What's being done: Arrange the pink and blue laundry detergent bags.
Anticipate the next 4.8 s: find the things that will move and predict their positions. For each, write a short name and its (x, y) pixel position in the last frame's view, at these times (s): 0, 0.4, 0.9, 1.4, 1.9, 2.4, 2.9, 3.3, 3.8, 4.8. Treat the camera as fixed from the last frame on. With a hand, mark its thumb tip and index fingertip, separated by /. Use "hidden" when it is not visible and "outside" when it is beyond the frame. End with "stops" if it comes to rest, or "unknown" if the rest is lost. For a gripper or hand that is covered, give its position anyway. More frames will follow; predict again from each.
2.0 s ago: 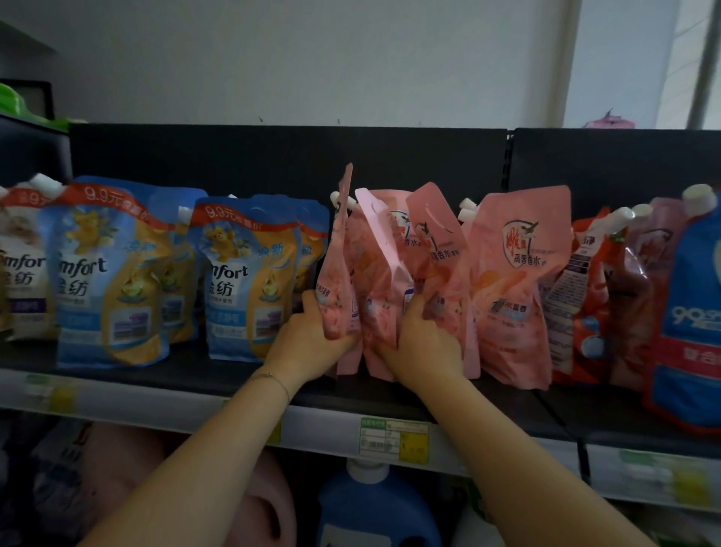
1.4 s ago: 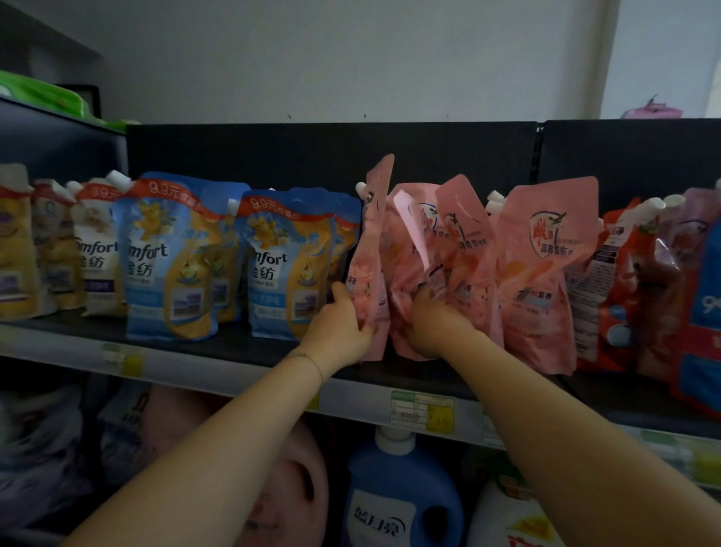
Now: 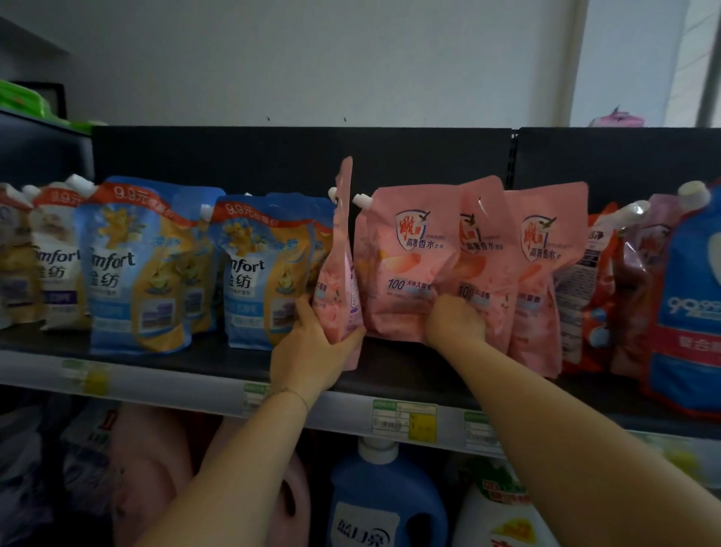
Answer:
pink detergent pouch: (339, 271) (338, 267) (333, 268) (322, 265) (376, 260) (379, 261) (379, 258) stops
pink detergent pouch: (487, 259) (470, 262) (470, 258) (505, 257) (490, 263) (491, 267) (491, 267) (490, 266) (487, 273) (508, 254)
left hand: (360, 322)/(308, 299) (358, 320)/(304, 295) (359, 322)/(306, 287) (358, 326)/(309, 286) (440, 342)/(399, 281) (428, 367)/(434, 286) (426, 347)/(431, 275) (424, 344)/(428, 280) (438, 301)/(429, 289) (473, 274)/(511, 281)
right hand: (441, 310)/(444, 310) (372, 303)/(409, 296) (404, 303)/(444, 285) (445, 307)/(486, 288) (437, 315)/(477, 290) (435, 321)/(473, 287) (430, 327)/(471, 287) (431, 330)/(433, 326) (502, 311)/(511, 329) (581, 275)/(577, 314)

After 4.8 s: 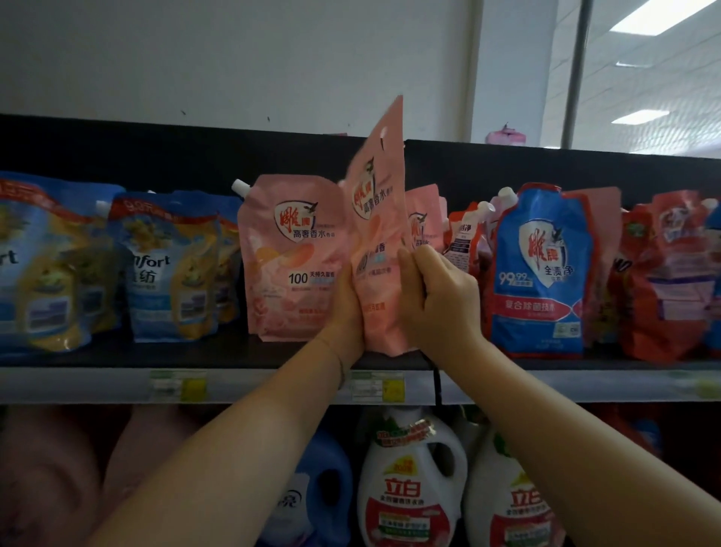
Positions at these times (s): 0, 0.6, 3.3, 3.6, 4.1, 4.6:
pink detergent pouch: (377, 242) (280, 236) (273, 262) stops
pink detergent pouch: (426, 220) (426, 220) (402, 257) (398, 256) (396, 258) (403, 254)
orange-red OMO detergent pouch: (465, 248) (465, 248) (465, 248) (465, 248) (496, 252) (479, 268)
left hand: (356, 260)/(386, 265) (231, 256)/(235, 261) (377, 267)/(379, 278) (366, 260)/(354, 269) (369, 257)/(369, 265) (359, 268)/(375, 271)
right hand: (408, 253)/(410, 282) (342, 266)/(340, 287) (386, 322)/(401, 270) (388, 293)/(428, 269) (453, 283)/(482, 265) (390, 311)/(400, 283)

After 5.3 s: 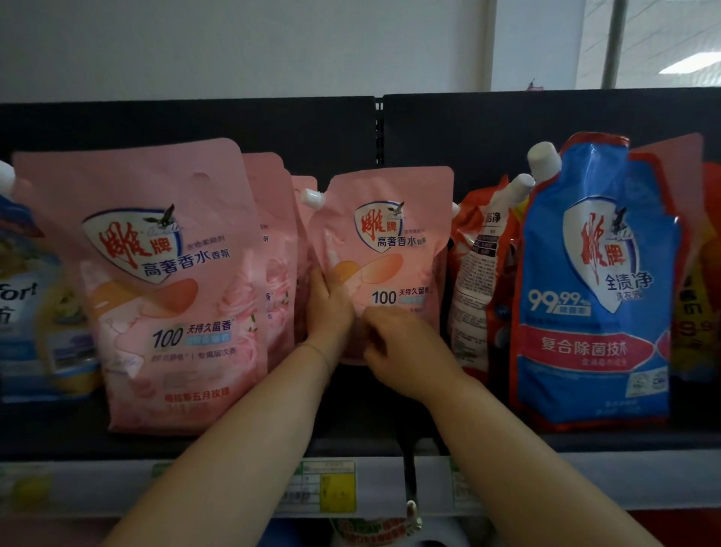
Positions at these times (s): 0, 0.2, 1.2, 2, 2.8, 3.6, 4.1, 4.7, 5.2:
pink detergent pouch: (381, 262) (384, 262) (390, 260) (394, 261) (396, 260) (402, 260) (405, 259) (407, 266) (407, 266)
pink detergent pouch: (680, 203) (680, 203) (680, 203) (680, 203) (680, 203) (680, 203) (680, 203) (680, 203) (661, 245)
blue detergent pouch with red trim: (595, 282) (595, 282) (595, 282) (595, 282) (595, 282) (595, 282) (595, 282) (600, 282) (574, 274)
left hand: (334, 263)/(329, 264) (326, 268)/(339, 275) (394, 300)/(381, 315) (341, 291)/(351, 303) (333, 274)/(349, 293) (369, 277)/(339, 262) (410, 279)/(402, 275) (621, 353)/(604, 323) (655, 396)/(650, 313)
right hand: (371, 344)/(366, 338) (372, 335)/(374, 333) (400, 326)/(387, 329) (392, 337)/(390, 347) (367, 355)/(351, 340) (353, 349)/(360, 295) (427, 303)/(430, 311) (661, 297)/(682, 331) (660, 298)/(656, 325)

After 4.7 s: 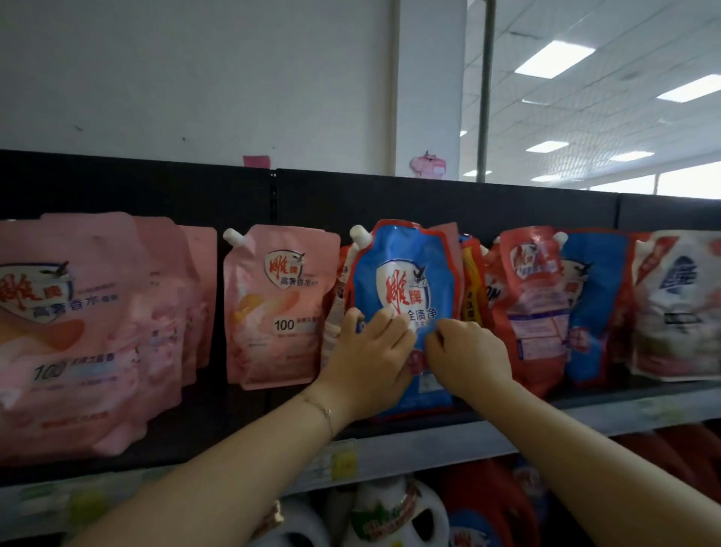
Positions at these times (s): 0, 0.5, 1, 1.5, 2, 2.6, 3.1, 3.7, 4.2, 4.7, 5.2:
pink detergent pouch: (453, 265) (453, 290) (460, 293) (474, 293) (425, 306) (263, 296) (269, 314) stops
blue detergent pouch with red trim: (403, 316) (394, 310) (390, 310) (389, 310) (382, 314) (382, 314) (382, 314) (382, 314) (382, 314) (382, 314) (423, 311)
left hand: (403, 362)/(399, 343) (437, 391)/(439, 336) (437, 388)/(438, 326) (433, 349)/(429, 328) (405, 303)/(418, 322) (210, 301)/(236, 308) (257, 339)/(205, 343) (264, 375)/(203, 365) (257, 389)/(237, 383) (255, 381)/(246, 385) (337, 382)/(330, 379)
right hand: (432, 325)/(442, 346) (446, 326)/(450, 345) (465, 320)/(464, 328) (490, 284)/(494, 311) (440, 283)/(441, 316) (310, 305)/(323, 328) (291, 387)/(316, 330) (280, 402)/(297, 389) (268, 419)/(289, 382) (297, 383)/(307, 389) (382, 351)/(403, 359)

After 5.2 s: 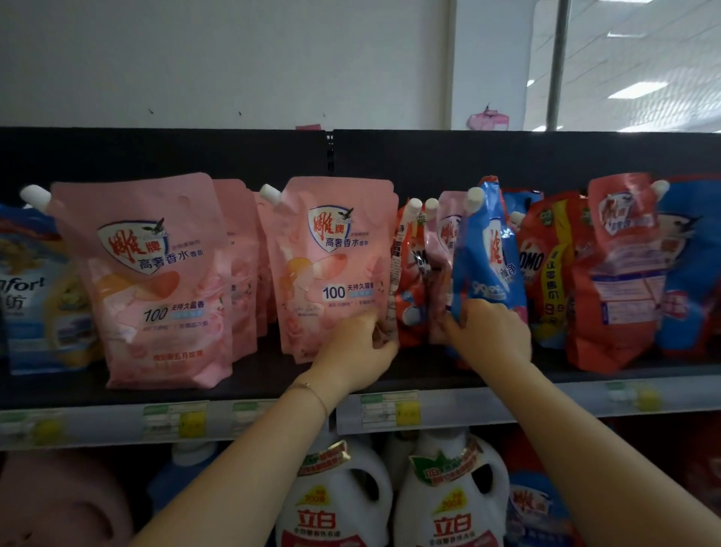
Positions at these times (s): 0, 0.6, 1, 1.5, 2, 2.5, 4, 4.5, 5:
pink detergent pouch: (335, 267) (405, 254) stops
pink detergent pouch: (446, 259) (446, 259) (458, 259) (457, 256) (426, 250) (322, 275) (330, 265) stops
blue detergent pouch with red trim: (490, 268) (526, 272) stops
left hand: (399, 337)/(392, 334) (416, 317)/(388, 289) (408, 318)/(388, 293) (408, 318)/(392, 296) (368, 280)/(395, 286) (264, 282)/(290, 293) (346, 339)/(338, 272) (343, 353)/(339, 273) (415, 317)/(405, 284)
right hand: (444, 310)/(466, 319) (475, 319)/(483, 326) (431, 287)/(435, 286) (452, 285)/(448, 302) (387, 276)/(392, 307) (263, 321)/(268, 338) (318, 306)/(322, 263) (317, 318)/(316, 276) (399, 333)/(392, 315)

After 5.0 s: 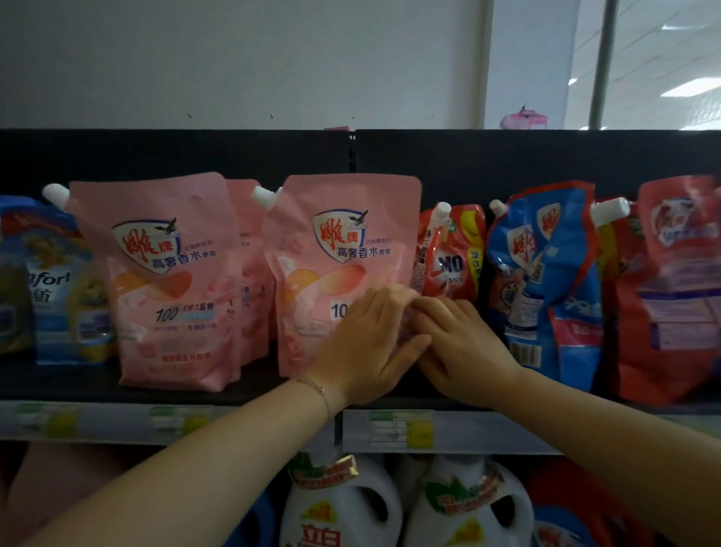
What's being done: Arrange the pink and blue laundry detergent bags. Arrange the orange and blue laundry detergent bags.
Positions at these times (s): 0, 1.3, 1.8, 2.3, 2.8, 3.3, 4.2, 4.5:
orange-red OMO detergent pouch: (434, 257) (465, 277) (468, 271) (469, 268) (456, 264) (481, 269) (479, 278) (479, 278)
coral-red detergent pouch with white label: (674, 291) (674, 291) (674, 291) (674, 291) (674, 291) (674, 291) (674, 291) (699, 286)
left hand: (431, 331)/(422, 294) (461, 300)/(443, 281) (469, 293)/(449, 248) (486, 325)/(504, 289) (458, 332)/(486, 304) (489, 318)/(503, 302) (564, 357)/(523, 301) (592, 369)/(526, 296)
right hand: (414, 346)/(407, 326) (482, 342)/(497, 298) (490, 340)/(511, 298) (488, 335)/(513, 291) (483, 341)/(501, 295) (484, 335)/(484, 312) (579, 325)/(582, 356) (627, 326)/(634, 357)

